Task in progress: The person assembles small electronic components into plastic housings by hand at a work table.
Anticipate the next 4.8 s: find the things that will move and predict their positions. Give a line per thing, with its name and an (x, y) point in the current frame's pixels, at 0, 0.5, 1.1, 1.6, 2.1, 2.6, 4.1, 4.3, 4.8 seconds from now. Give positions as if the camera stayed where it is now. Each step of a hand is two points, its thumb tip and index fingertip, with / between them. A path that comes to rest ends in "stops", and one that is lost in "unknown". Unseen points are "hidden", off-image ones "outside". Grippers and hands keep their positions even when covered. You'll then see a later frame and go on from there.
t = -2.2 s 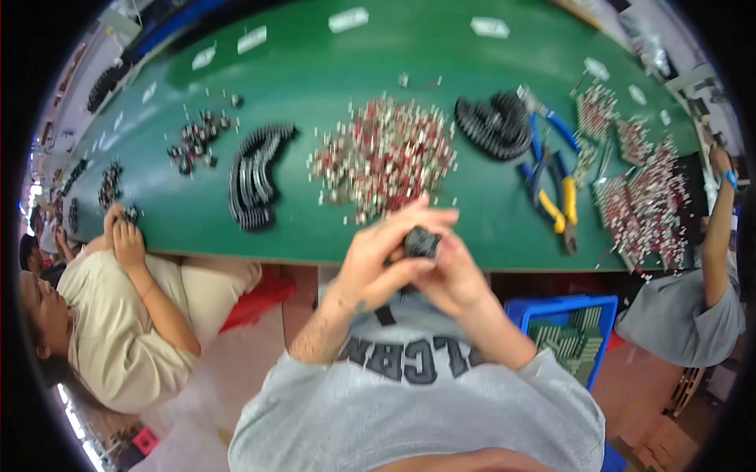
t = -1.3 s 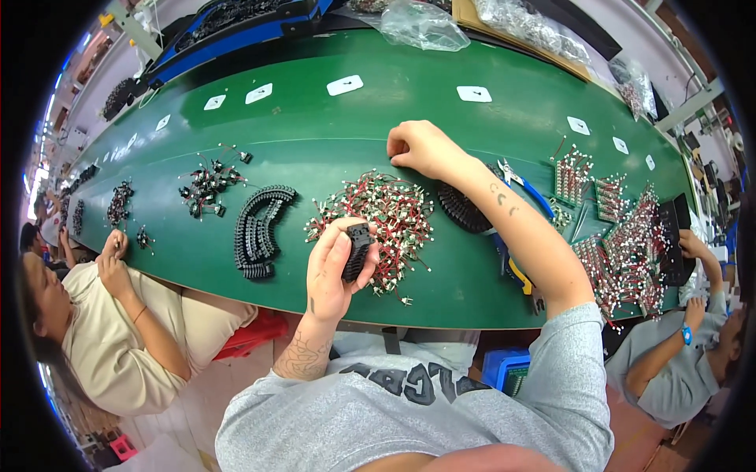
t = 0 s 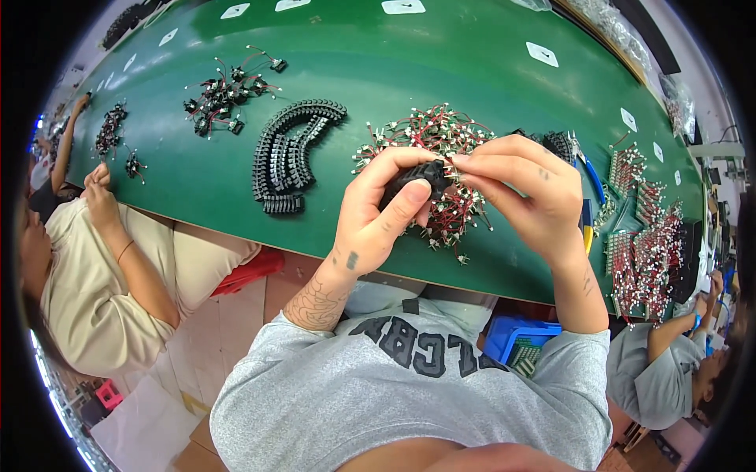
stack of black plastic housings: (418, 181) (436, 186) (444, 197) (443, 213) (389, 216) (271, 183) (309, 160) (308, 163) (305, 165)
small wired circuit board: (450, 168) (464, 187) (476, 195) (473, 206) (420, 209) (241, 98) hidden hidden hidden
small wired circuit board: hidden hidden hidden hidden hidden hidden (322, 132) (319, 143) (312, 154)
left hand: (425, 182)/(435, 157) (442, 196)/(451, 167) (449, 201)/(462, 177) (455, 225)/(462, 194) (404, 219)/(414, 192) (267, 183)/(283, 165) (307, 160)/(317, 137) (311, 167)/(319, 139) (324, 172)/(317, 141)
right hand: (468, 184)/(464, 162) (479, 196)/(482, 180) (491, 205)/(497, 193) (491, 220)/(495, 212) (431, 217)/(431, 211) (233, 93)/(237, 97) (348, 134)/(339, 128) (342, 148)/(334, 141) (340, 157)/(335, 153)

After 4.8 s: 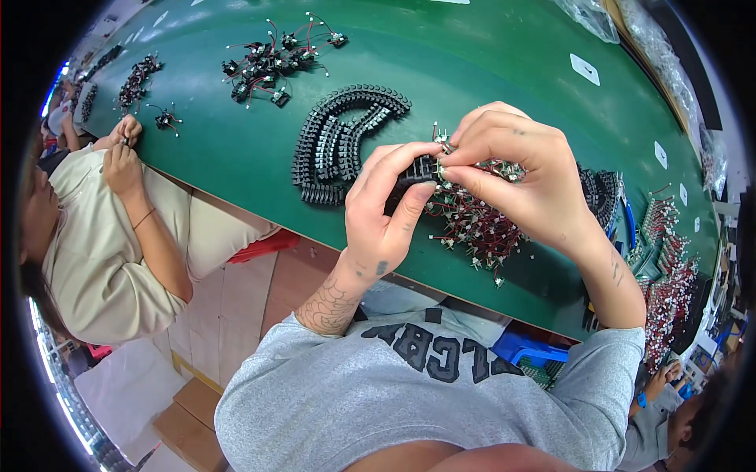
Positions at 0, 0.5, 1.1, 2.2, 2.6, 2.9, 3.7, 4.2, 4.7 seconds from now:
stack of black plastic housings: (413, 175) (416, 177) (424, 195) (403, 208) (394, 214) (381, 198) (376, 178) (397, 177) (401, 186)
small wired circuit board: (439, 170) (439, 173) (445, 194) (431, 204) (410, 181) (365, 49) (355, 60) stops
small wired circuit board: hidden hidden hidden hidden hidden hidden (420, 114) (430, 166) (429, 178)
left hand: (435, 189)/(435, 149) (438, 197)/(436, 152) (439, 211)/(443, 170) (416, 210)/(437, 186) (394, 190)/(423, 174) (373, 169)/(413, 155) (378, 165)/(399, 135) (401, 183)/(414, 149) (423, 197)/(415, 156)
right hand: (463, 179)/(461, 174) (460, 180)/(457, 173) (467, 207)/(460, 195) (443, 210)/(440, 203) (418, 177)/(419, 172) (382, 65)/(374, 63) (442, 136)/(420, 121) (443, 170)/(434, 158) (443, 183)/(436, 175)

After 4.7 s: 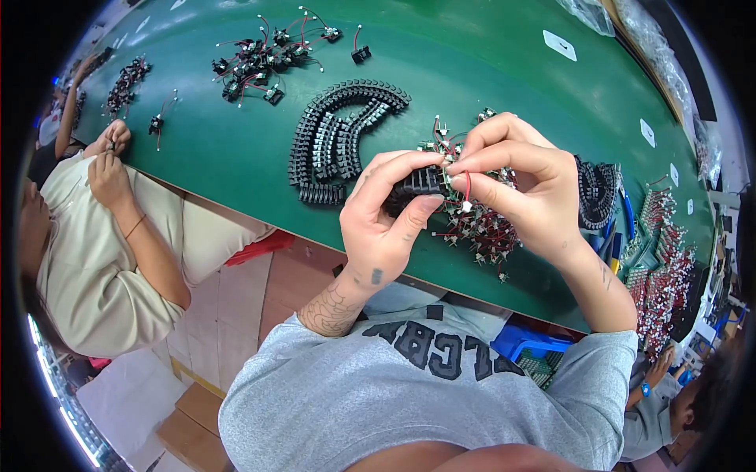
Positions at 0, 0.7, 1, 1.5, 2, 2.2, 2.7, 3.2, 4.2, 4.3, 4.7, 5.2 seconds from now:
stack of black plastic housings: (416, 188) (404, 185) (394, 175) (394, 169) (402, 167) (403, 175) (403, 185) (386, 177) (371, 171) (379, 170) (400, 169) (408, 170)
small wired circuit board: (446, 178) (433, 178) (396, 51) (306, 69) stops
small wired circuit board: hidden hidden hidden hidden (445, 142) (439, 160) (432, 175) (422, 165) (319, 40) stops
small wired circuit board: hidden hidden hidden hidden hidden hidden hidden hidden (419, 109) (435, 107) (470, 114) (458, 151)
left hand: (440, 199)/(431, 155) (422, 194)/(419, 154) (404, 179)/(407, 141) (393, 165)/(409, 134) (415, 176)/(414, 138) (417, 185)/(412, 147) (423, 195)/(413, 154) (408, 185)/(398, 145) (393, 180)/(377, 138) (400, 180)/(384, 137) (427, 181)/(410, 137) (438, 187)/(422, 140)
right hand: (462, 184)/(456, 176) (441, 183)/(435, 179) (400, 59)/(398, 60) (456, 119)/(440, 116) (457, 143)/(451, 132) (452, 168)/(446, 163) (446, 184)/(444, 177) (436, 170)/(433, 158) (431, 118)/(428, 107) (443, 118)/(439, 108) (484, 127)/(479, 114) (477, 155)/(472, 146)

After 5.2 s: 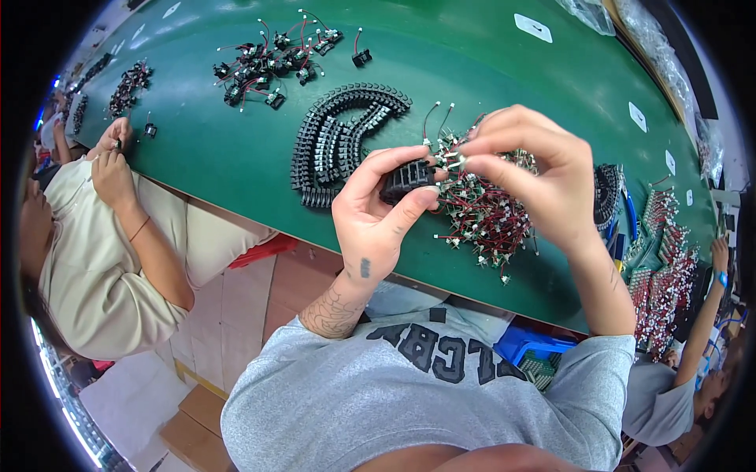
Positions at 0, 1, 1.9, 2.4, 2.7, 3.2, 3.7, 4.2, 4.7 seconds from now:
stack of black plastic housings: (406, 179) (404, 198) (438, 216) (447, 222) (451, 226) (454, 220) (446, 219) (475, 221) (480, 220)
small wired circuit board: (455, 160) (430, 193) (465, 214) (472, 221) (473, 223) (470, 214) (473, 213) (505, 223) (510, 221)
left hand: (436, 195)/(420, 148) (428, 213)/(424, 172) (453, 231)/(455, 191) (455, 225)/(473, 202) (460, 224)/(474, 205) (451, 215)/(470, 192) (457, 215)/(470, 189) (479, 228)/(502, 199) (485, 230)/(505, 194)
right hand: (474, 164)/(469, 155) (448, 202)/(443, 189) (480, 222)/(481, 214) (493, 226)/(493, 215) (492, 235)/(489, 221) (494, 227)/(492, 215) (493, 224)/(492, 212) (518, 238)/(515, 228) (525, 229)/(523, 218)

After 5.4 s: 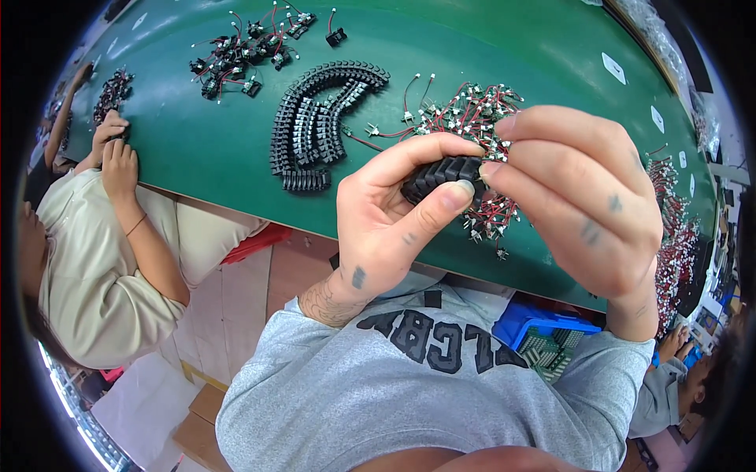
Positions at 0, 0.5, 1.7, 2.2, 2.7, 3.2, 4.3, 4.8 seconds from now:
stack of black plastic housings: (444, 178) (477, 195) (488, 200) (552, 213) (572, 238) (612, 214) (502, 434) (505, 422)
small wired circuit board: (484, 173) (516, 201) (531, 201) (590, 221) (599, 239) (632, 224) (677, 314) hidden
left hand: (463, 200)/(469, 149) (489, 215)/(501, 161) (507, 220)/(516, 176) (565, 238)/(578, 185) (582, 264)/(597, 220) (615, 236)/(626, 201) (515, 426)/(520, 433) (517, 413)/(524, 418)
right hand: (502, 185)/(496, 173) (523, 214)/(527, 195) (540, 214)/(536, 206) (585, 243)/(598, 223) (592, 253)/(609, 240) (628, 234)/(644, 234) (684, 316)/(681, 309) (712, 321)/(712, 305)

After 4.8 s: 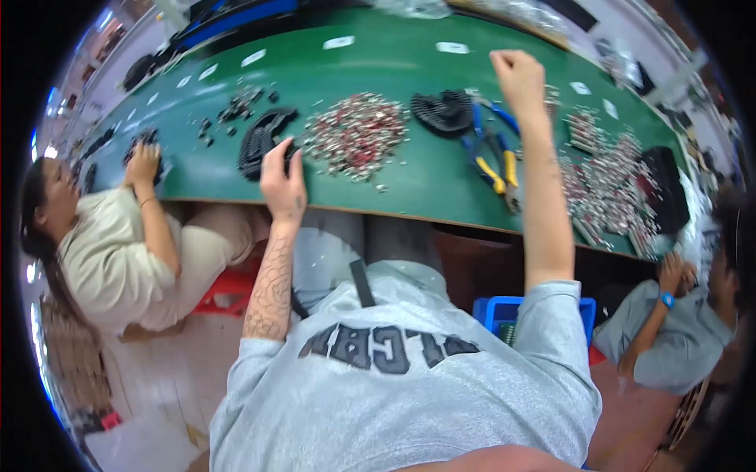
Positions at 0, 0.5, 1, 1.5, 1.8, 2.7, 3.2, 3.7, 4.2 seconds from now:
stack of black plastic housings: (289, 157) (220, 155) (210, 108) (241, 73) (248, 76) (262, 84) (228, 78) (216, 68) (229, 57)
small wired circuit board: hidden (263, 125) (238, 94) (247, 62) (255, 64) (261, 71) (230, 70) (218, 58) (229, 47)
left hand: (298, 153)/(290, 139) (224, 154)/(218, 146) (211, 105)/(208, 101) (240, 72)/(246, 66) (247, 75)/(256, 68) (263, 82)/(270, 76) (226, 74)/(235, 69) (215, 64)/(224, 59) (221, 57)/(232, 52)
right hand: (490, 60)/(495, 61) (268, 118)/(267, 114) (245, 95)/(244, 93) (253, 65)/(247, 60) (261, 65)/(257, 58) (267, 72)/(262, 68) (236, 67)/(232, 64) (224, 58)/(220, 54) (231, 44)/(230, 43)

